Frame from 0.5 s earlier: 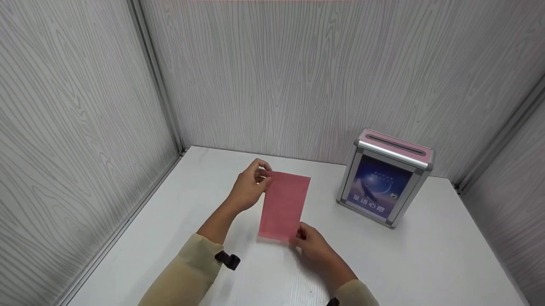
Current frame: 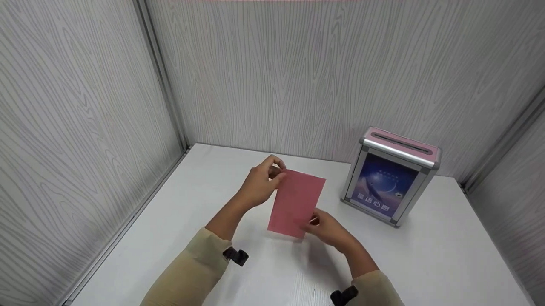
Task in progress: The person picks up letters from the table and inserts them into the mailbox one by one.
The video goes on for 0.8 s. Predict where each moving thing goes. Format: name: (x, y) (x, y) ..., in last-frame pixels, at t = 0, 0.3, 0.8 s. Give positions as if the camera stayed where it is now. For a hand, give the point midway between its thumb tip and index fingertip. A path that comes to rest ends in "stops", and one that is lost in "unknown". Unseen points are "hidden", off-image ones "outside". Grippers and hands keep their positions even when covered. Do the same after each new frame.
pink envelope: (296, 204) (310, 201) (348, 194)
left hand: (283, 168) (296, 166) (330, 161)
right hand: (296, 215) (326, 186) (369, 171)

